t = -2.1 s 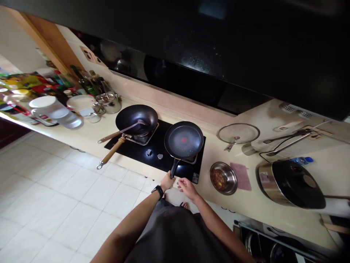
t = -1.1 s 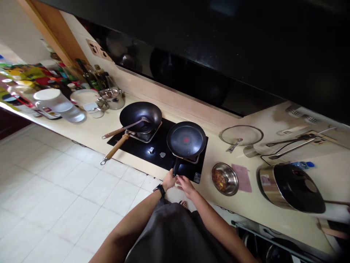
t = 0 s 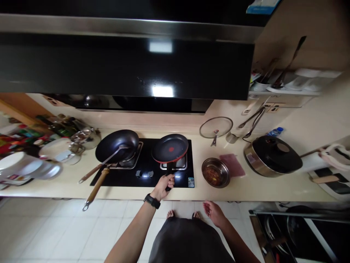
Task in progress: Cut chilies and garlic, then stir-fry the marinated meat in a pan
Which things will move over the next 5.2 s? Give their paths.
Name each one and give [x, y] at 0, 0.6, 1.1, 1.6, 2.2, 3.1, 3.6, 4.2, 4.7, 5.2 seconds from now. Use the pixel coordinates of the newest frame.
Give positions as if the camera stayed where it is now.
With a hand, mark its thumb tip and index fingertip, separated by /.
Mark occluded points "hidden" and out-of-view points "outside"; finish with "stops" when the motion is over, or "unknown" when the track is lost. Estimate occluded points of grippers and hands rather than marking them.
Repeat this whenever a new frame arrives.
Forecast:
left hand: [176, 175]/[171, 177] [174, 171]/[170, 171] [179, 183]/[173, 185] [179, 185]/[174, 187] stops
right hand: [206, 200]/[206, 203] [207, 200]/[206, 201] [197, 198]/[198, 199] stops

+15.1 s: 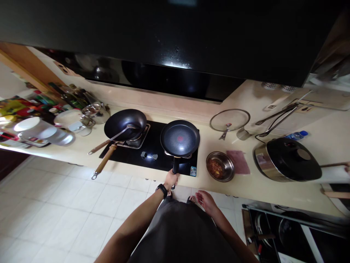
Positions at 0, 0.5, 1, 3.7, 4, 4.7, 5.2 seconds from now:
left hand: [179, 175]/[178, 173] [179, 175]/[177, 173] [180, 174]/[177, 173] [125, 218]/[125, 214] [78, 240]/[80, 237] [14, 227]/[17, 232] [11, 178]/[21, 181]

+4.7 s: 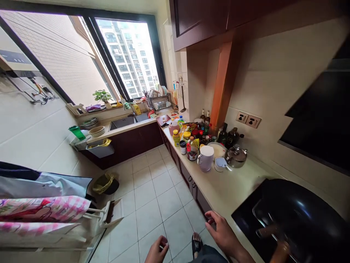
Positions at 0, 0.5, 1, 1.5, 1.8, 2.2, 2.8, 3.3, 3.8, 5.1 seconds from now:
glass oil dispenser with yellow lid: [201, 150] [201, 150] [200, 149] [201, 138] [202, 124] [202, 166] outside hidden hidden hidden
left hand: [173, 242]/[167, 244] [180, 181]/[179, 184] [188, 166]/[189, 166] [188, 157]/[189, 158] [193, 137]/[194, 129] [199, 171]/[206, 162] outside unknown
right hand: [206, 223]/[204, 218] [203, 178]/[203, 178] [199, 150]/[202, 146] [202, 137]/[206, 135] [201, 123]/[207, 117] [199, 160]/[204, 162] unknown

